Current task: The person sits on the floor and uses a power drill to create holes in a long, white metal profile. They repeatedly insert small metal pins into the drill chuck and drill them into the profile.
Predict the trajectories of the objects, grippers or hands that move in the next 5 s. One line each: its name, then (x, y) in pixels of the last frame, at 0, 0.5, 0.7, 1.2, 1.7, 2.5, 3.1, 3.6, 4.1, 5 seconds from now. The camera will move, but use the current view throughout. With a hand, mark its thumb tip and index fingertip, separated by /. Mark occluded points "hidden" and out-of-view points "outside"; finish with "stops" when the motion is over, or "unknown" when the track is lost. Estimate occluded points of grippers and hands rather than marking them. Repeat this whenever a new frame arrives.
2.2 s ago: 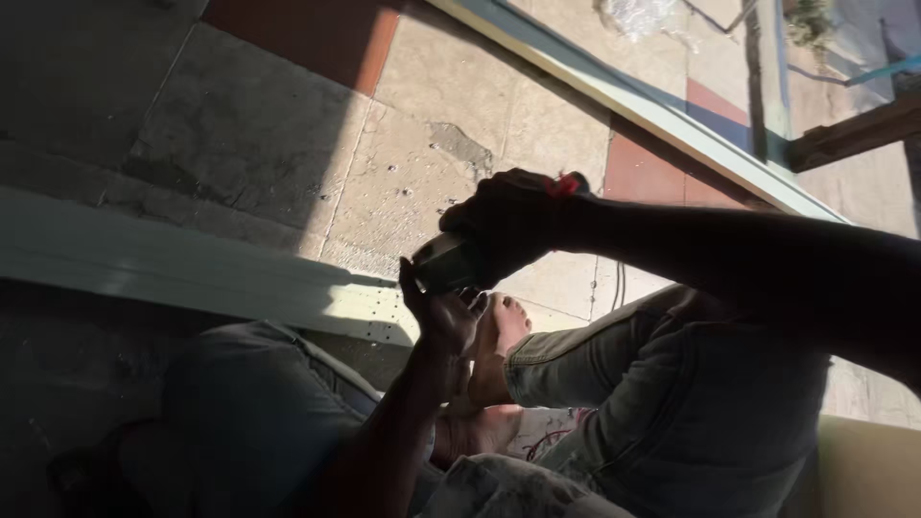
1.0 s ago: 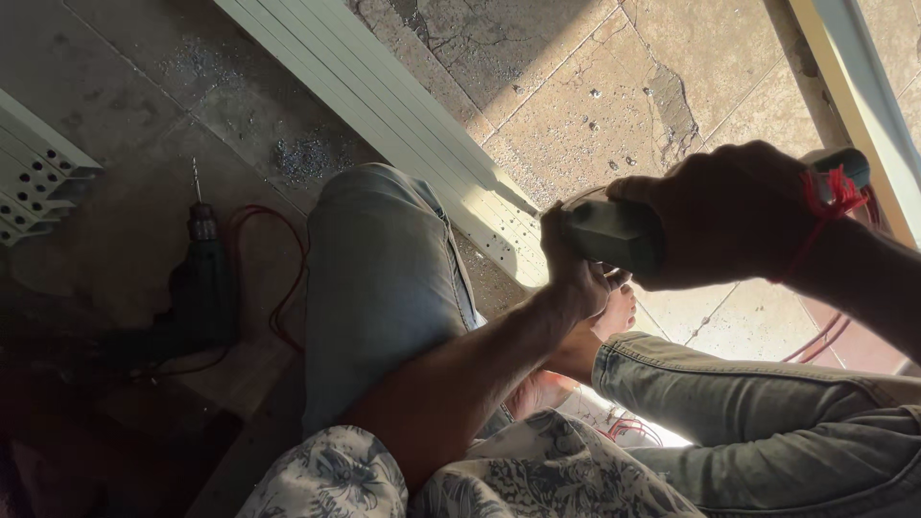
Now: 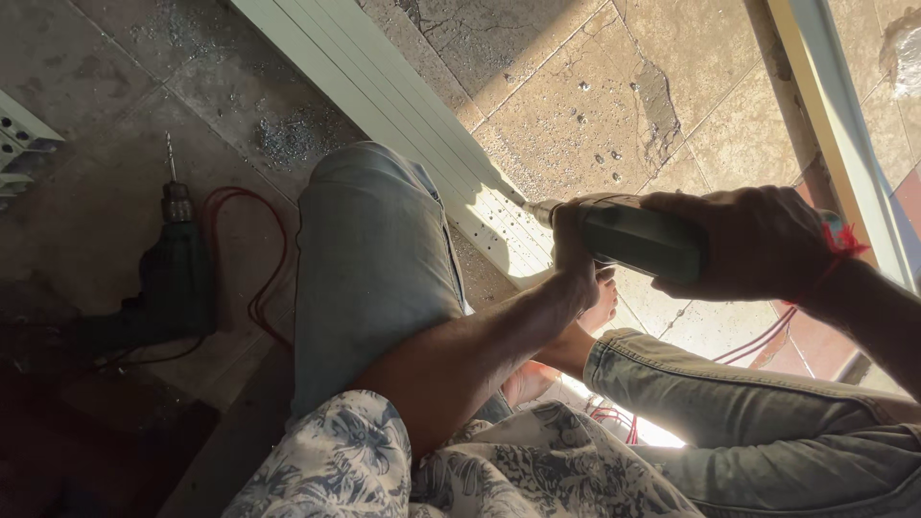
green power drill with thick hole-cutting bit: (630, 237) (653, 252) (653, 265) (665, 246) (634, 219) (621, 211) (612, 188) (641, 217) (603, 185) (596, 206)
left hand: (579, 200)/(598, 216) (656, 200)/(667, 185) (675, 260)/(689, 237) (619, 195)/(635, 190) (571, 180)/(602, 201) (554, 178)/(595, 183) (541, 169)/(587, 176) (578, 184)/(601, 197) (537, 170)/(580, 179) (531, 184)/(568, 187)
right hand: (659, 286)/(646, 201) (731, 320)/(711, 294) (697, 305)/(697, 291) (745, 315)/(696, 235) (673, 279)/(663, 191) (653, 261)/(635, 168) (645, 237)/(618, 142) (678, 271)/(660, 178) (632, 234)/(606, 145) (609, 245)/(584, 169)

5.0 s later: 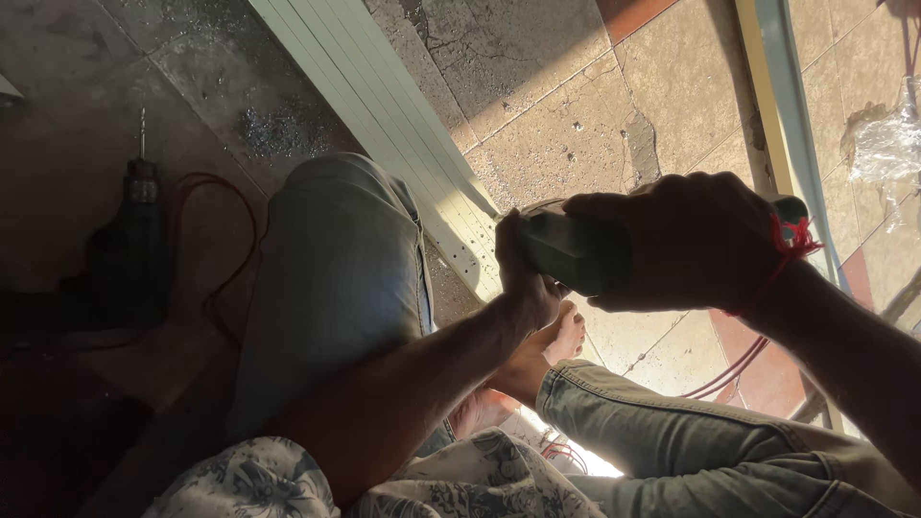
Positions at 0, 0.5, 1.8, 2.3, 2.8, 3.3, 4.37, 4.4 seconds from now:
green power drill with thick hole-cutting bit: (570, 248) (607, 252) (630, 270) (605, 285) (629, 284) (616, 288) (569, 278) (568, 275)
left hand: (511, 215)/(547, 222) (544, 214)/(566, 235) (602, 205)/(622, 201) (631, 285)/(645, 246) (564, 233)/(608, 250) (562, 240)/(599, 261) (518, 243)/(558, 250) (516, 243)/(557, 249)
right hand: (577, 292)/(562, 213) (624, 305)/(617, 212) (703, 366)/(658, 302) (657, 283)/(653, 243) (661, 359)/(649, 243) (640, 339)/(624, 252) (585, 321)/(570, 244) (585, 318)/(571, 244)

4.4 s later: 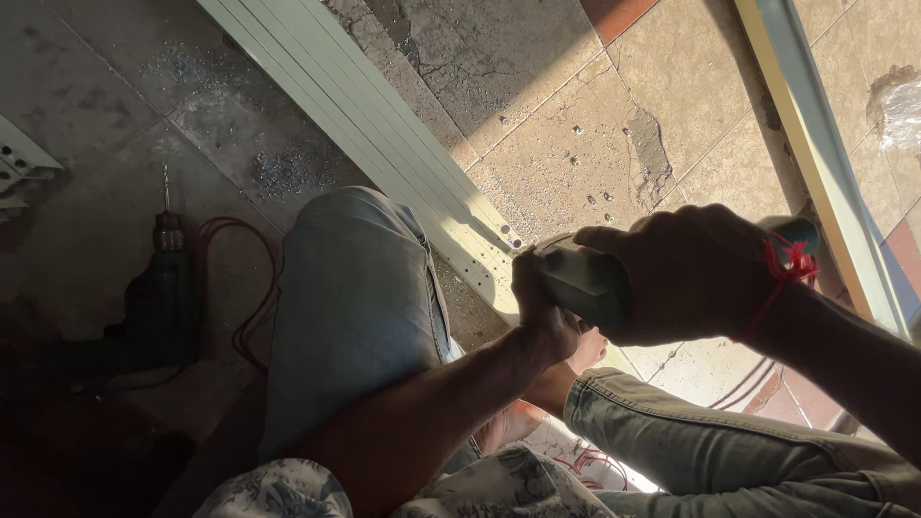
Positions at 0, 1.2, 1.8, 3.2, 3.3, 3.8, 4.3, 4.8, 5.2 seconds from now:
green power drill with thick hole-cutting bit: (581, 279) (583, 290) (617, 267) (628, 281) (625, 292) (585, 263) (629, 279) (580, 283) (604, 254)
left hand: (528, 251)/(570, 253) (529, 253)/(566, 256) (558, 236)/(588, 256) (568, 245)/(596, 263) (566, 253)/(589, 267) (535, 238)/(571, 251) (568, 242)/(594, 264) (528, 248)/(567, 253) (541, 236)/(578, 255)
right hand: (600, 322)/(579, 249) (597, 331)/(581, 257) (637, 311)/(625, 234) (652, 334)/(638, 247) (643, 349)/(627, 256) (609, 313)/(595, 240) (644, 328)/(636, 245) (592, 321)/(588, 252) (633, 304)/(616, 222)

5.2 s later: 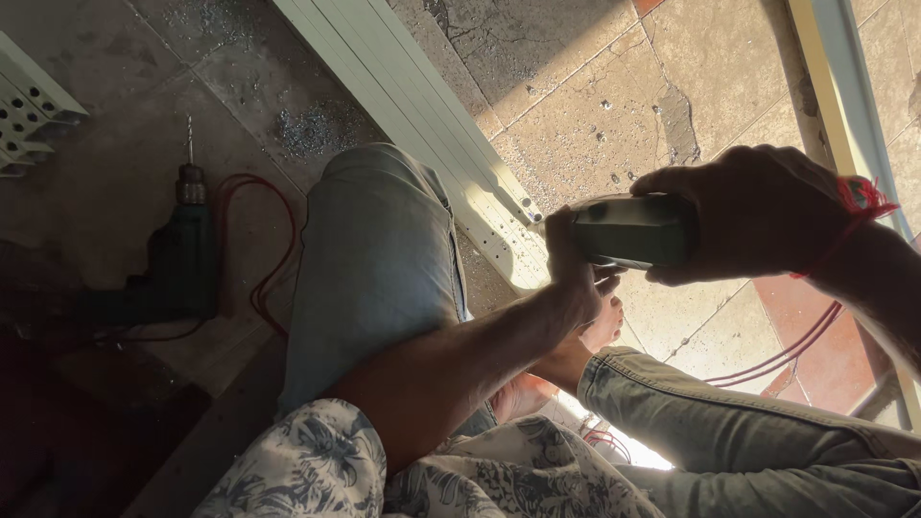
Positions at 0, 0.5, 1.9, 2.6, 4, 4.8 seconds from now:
green power drill with thick hole-cutting bit: (627, 232) (640, 268) (658, 261) (668, 246) (632, 246) (644, 203)
left hand: (563, 212)/(599, 234) (585, 230)/(606, 243) (684, 254)/(694, 229) (591, 195)/(625, 209) (574, 208)/(598, 224) (575, 184)/(613, 209)
right hand: (657, 281)/(645, 199) (658, 319)/(651, 234) (689, 320)/(679, 285) (713, 314)/(693, 202) (641, 297)/(637, 204) (678, 245)/(675, 164)

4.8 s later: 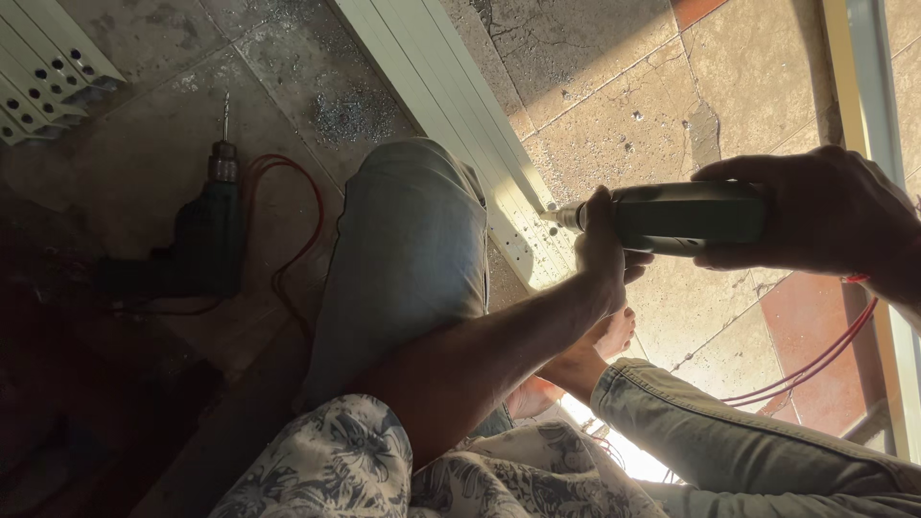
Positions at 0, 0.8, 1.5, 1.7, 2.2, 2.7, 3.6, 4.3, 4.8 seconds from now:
green power drill with thick hole-cutting bit: (671, 217) (622, 263) (667, 202) (676, 227) (643, 276) (618, 243) (674, 249) (621, 246) (662, 223)
left hand: (601, 192)/(635, 221) (565, 222)/(601, 233) (592, 189)/(632, 213) (604, 194)/(639, 222) (593, 234)/(612, 243) (567, 212)/(599, 218) (609, 213)/(634, 233) (567, 213)/(599, 219) (596, 203)/(625, 217)
right hand: (705, 263)/(709, 182) (636, 306)/(641, 237) (700, 248)/(700, 170) (701, 273)/(709, 197) (662, 328)/(667, 244) (639, 280)/(654, 219) (695, 302)/(705, 220) (638, 287)/(644, 217) (695, 272)/(686, 189)

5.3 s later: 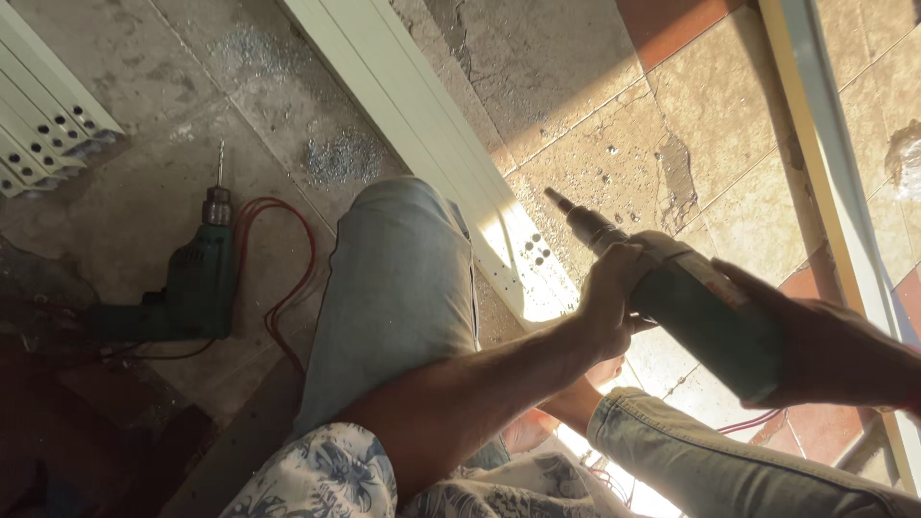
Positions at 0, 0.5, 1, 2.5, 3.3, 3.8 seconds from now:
green power drill with thick hole-cutting bit: (684, 302) (621, 304) (602, 298) stops
left hand: (635, 251)/(649, 250) (654, 296)/(677, 227) (647, 287)/(627, 277) (637, 300)/(630, 288) stops
right hand: (743, 401)/(724, 276) (695, 327)/(680, 260) (710, 276)/(709, 222) (733, 280)/(718, 267) (727, 298)/(710, 278) (767, 271)/(754, 240)

